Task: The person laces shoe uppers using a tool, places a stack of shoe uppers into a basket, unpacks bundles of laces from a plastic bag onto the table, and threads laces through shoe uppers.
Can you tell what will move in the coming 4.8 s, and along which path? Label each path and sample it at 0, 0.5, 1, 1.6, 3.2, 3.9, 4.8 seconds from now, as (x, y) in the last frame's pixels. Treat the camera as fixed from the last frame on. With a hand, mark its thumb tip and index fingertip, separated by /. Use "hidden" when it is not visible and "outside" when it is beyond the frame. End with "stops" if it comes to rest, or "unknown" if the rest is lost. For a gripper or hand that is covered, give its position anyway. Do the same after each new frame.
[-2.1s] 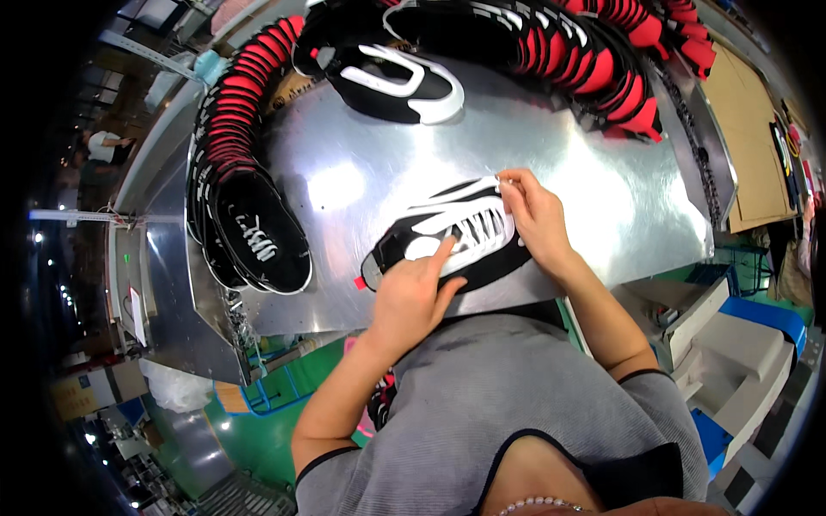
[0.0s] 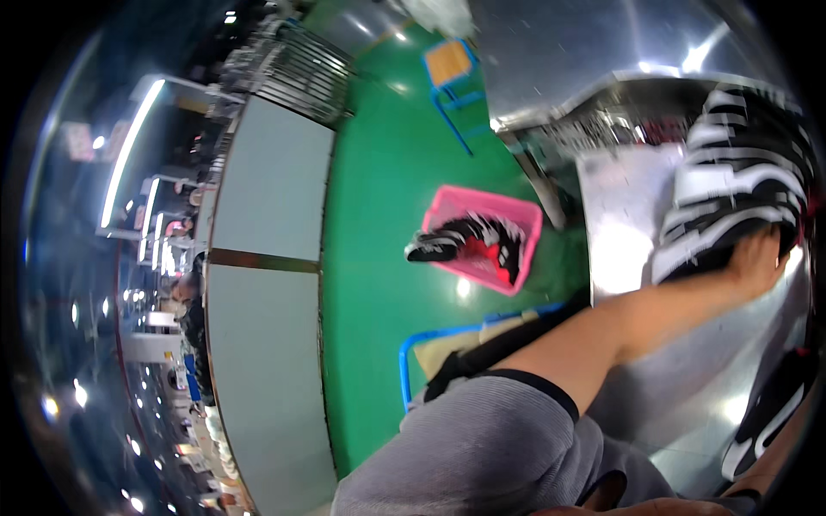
black and white laced shoe upper: (716, 255) (628, 246) (296, 322) (290, 283) (388, 296) (382, 301) hidden
stack of laced black, white and red shoe uppers: (742, 174) (763, 166) (407, 147) (440, 257) (491, 269) (501, 273) (501, 273)
left hand: (779, 256)/(768, 227) (757, 193)/(741, 193) (421, 232)/(429, 230) (401, 273)/(404, 280) (439, 271)/(440, 273) (597, 355)/(603, 343) (688, 417)/(694, 404)

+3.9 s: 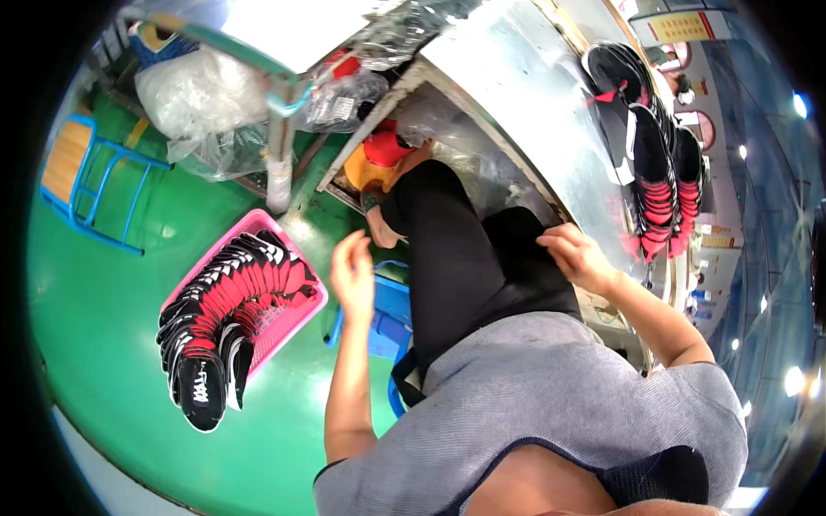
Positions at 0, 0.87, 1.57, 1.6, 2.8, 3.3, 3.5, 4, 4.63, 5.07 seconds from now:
clear plastic bag of laces: hidden hidden (470, 259) (472, 261) (708, 160) (681, 192) (686, 199) (658, 170) (618, 143) (603, 151)
bundle of white laces: hidden hidden hidden hidden hidden hidden hidden hidden (564, 156) (601, 165)
left hand: (362, 249)/(358, 238) (467, 228)/(461, 218) (474, 228)/(475, 221) (476, 229)/(477, 223) (730, 66)/(711, 59) (711, 259)/(716, 167) (620, 197)/(646, 164) (716, 113)/(704, 123) (722, 120)/(691, 110) (690, 133)/(659, 123)
right hand: (553, 249)/(544, 239) (554, 264)/(561, 239) (552, 241)/(559, 223) (552, 243)/(559, 225) (737, 160)/(727, 151) (667, 283)/(668, 275) (728, 226)/(724, 213) (636, 159)/(630, 141) (567, 193)/(557, 189) (557, 208)/(545, 187)

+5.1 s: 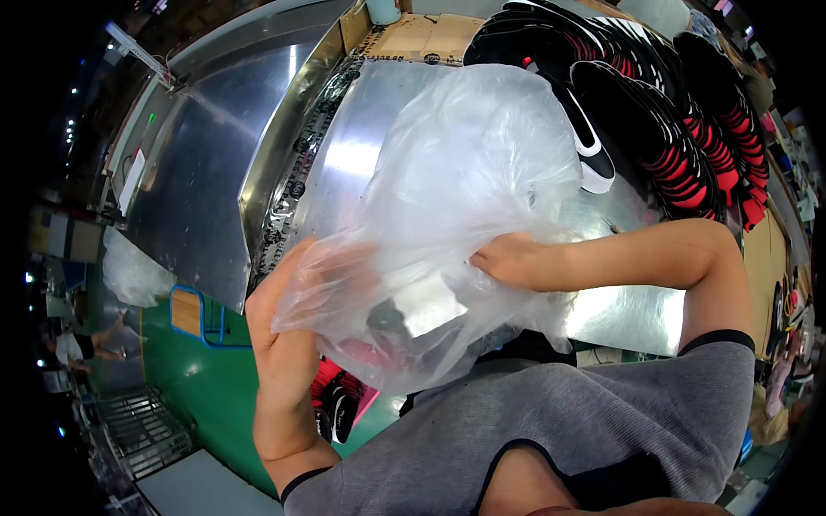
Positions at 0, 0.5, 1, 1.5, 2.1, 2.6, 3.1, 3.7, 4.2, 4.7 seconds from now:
clear plastic bag of laces: (445, 226) (446, 226) (462, 265) (491, 251) (475, 270) (442, 262) (403, 264) (488, 279) (493, 225) (538, 249)
bundle of white laces: (479, 221) (492, 234) (699, 171) (681, 203) (665, 230) (656, 245) stops
bundle of white laces: hidden hidden hidden hidden hidden (492, 223) (483, 243) (527, 109) (706, 156) (687, 197)
left hand: (306, 278)/(338, 247) (285, 278)/(314, 247) (329, 199)/(365, 179) (318, 188)/(351, 173) (340, 232)/(367, 209) (325, 310)/(339, 279) (236, 373)/(216, 338) (430, 369)/(369, 270) (462, 292)/(478, 253) (530, 245)/(568, 186)
right hand: (491, 273)/(475, 254) (528, 249)/(489, 222) unknown

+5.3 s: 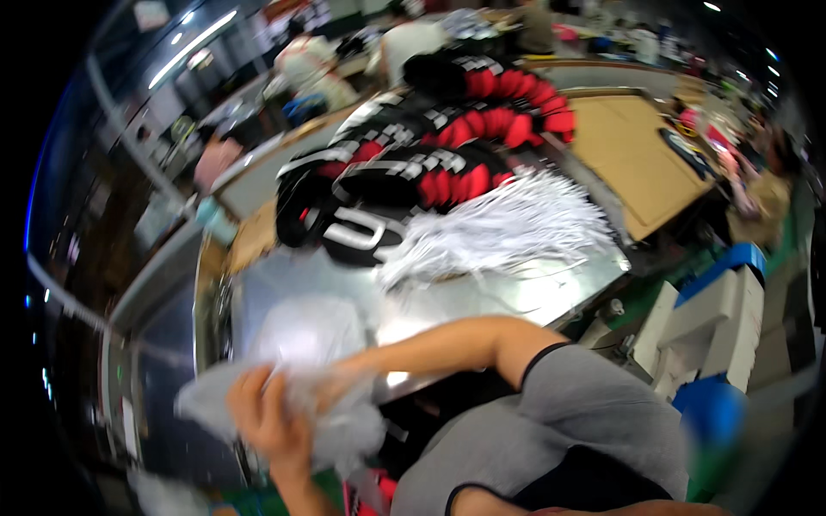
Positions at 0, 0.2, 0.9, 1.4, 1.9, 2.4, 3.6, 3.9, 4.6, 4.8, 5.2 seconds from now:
clear plastic bag of laces: (297, 381) (290, 411) (330, 493) hidden hidden hidden hidden hidden hidden hidden hidden
bundle of white laces: (497, 217) (497, 217) (497, 217) (497, 217) (497, 217) (497, 217) (497, 217) (501, 204) (540, 132) (496, 84) (392, 263)
stack of unlaced black, white and red shoe uppers: (426, 178) (426, 178) (426, 178) (426, 178) (426, 178) (426, 178) (370, 160) (370, 176) stops
left hand: (284, 409)/(276, 380) (266, 498)/(212, 485) (337, 486)/(336, 482) (385, 374)/(382, 371) (399, 409)/(392, 404) (323, 330)/(312, 314) (388, 191)/(381, 190) (382, 239)/(371, 226) (365, 258)/(355, 225) (420, 194)/(367, 118) (415, 202)/(415, 204)
right hand: (315, 419)/(281, 409) (275, 416)/(273, 421) (427, 449)/(410, 443) (447, 413)/(441, 402) (429, 268)/(423, 263) (488, 177)/(505, 140) (424, 163)/(412, 154) (435, 210)/(426, 192) (538, 44)/(536, 40) (465, 27)/(463, 3) (411, 111)/(404, 95)

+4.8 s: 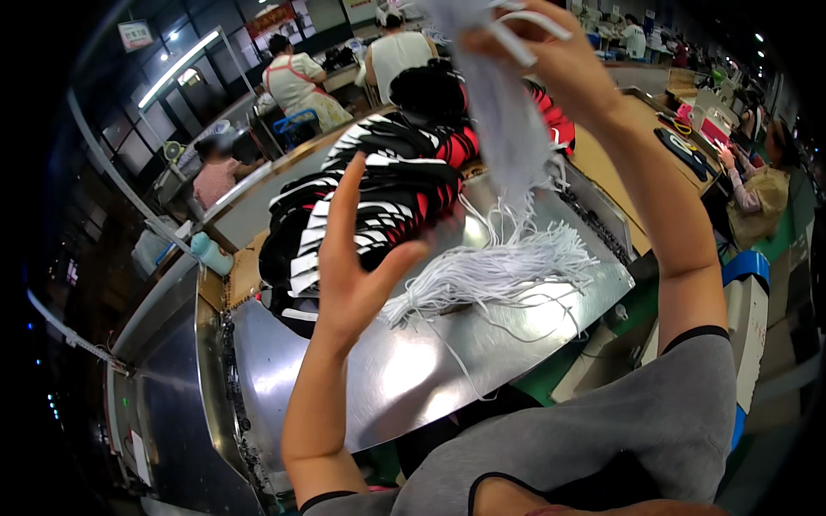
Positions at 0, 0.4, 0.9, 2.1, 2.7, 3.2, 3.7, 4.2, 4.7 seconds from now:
bundle of white laces: (490, 273) (490, 273) (490, 273) (490, 273) (495, 269) (456, 220) (320, 217) (360, 310) (365, 321)
bundle of white laces: (503, 110) (400, 328) (387, 356) (312, 393) (283, 398) (280, 380) (252, 317) (322, 349) (329, 355)
left hand: (427, 249)/(361, 161) (422, 256)/(421, 254) (408, 306)/(402, 297) (223, 334)/(234, 325) (185, 354)/(193, 347) (209, 346)/(212, 340) (207, 250)/(248, 197) (306, 279)/(321, 245) (318, 299)/(333, 281)
right hand: (470, 46)/(464, 16) (411, 154)/(402, 133) (399, 280)/(383, 267) (468, 254)/(470, 255) (403, 308)/(405, 297) (417, 178)/(432, 178) (214, 170)/(265, 165) (274, 231)/(297, 232) (308, 269)/(292, 261)

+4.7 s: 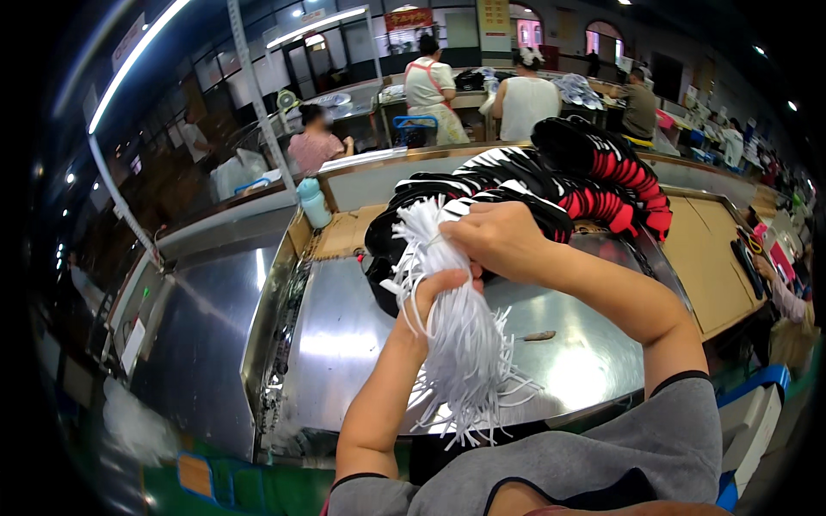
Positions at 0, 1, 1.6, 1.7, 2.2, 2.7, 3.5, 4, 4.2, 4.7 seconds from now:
bundle of white laces: (467, 316) (462, 358) (394, 336) (391, 346) (371, 353) (365, 352) (603, 329) (577, 269) (560, 290) (561, 292)
bundle of white laces: (452, 325) (439, 370) (369, 340) (367, 352) (349, 359) (345, 358) (589, 339) (572, 279) (556, 301) (562, 302)
workbench drawer: hidden hidden (592, 410) (591, 412) (603, 412) (603, 414) (634, 404) (634, 404) (634, 404) hidden
left hand: (458, 275)/(470, 267) (420, 321)/(427, 313) (298, 257)/(324, 246) (291, 270)/(313, 256) (277, 278)/(300, 264) (280, 271)/(301, 260) (567, 227)/(581, 225) (511, 257)/(518, 245) (487, 298)/(491, 299) (453, 320)/(450, 310)
right hand: (461, 246)/(452, 233) (639, 252)/(635, 256) (615, 405)/(620, 391) (615, 408)/(616, 403) (640, 411)/(638, 410) (608, 410)/(606, 405) (654, 382)/(573, 400) (623, 309)/(607, 282) (607, 300)/(598, 278) (563, 336)/(553, 322)

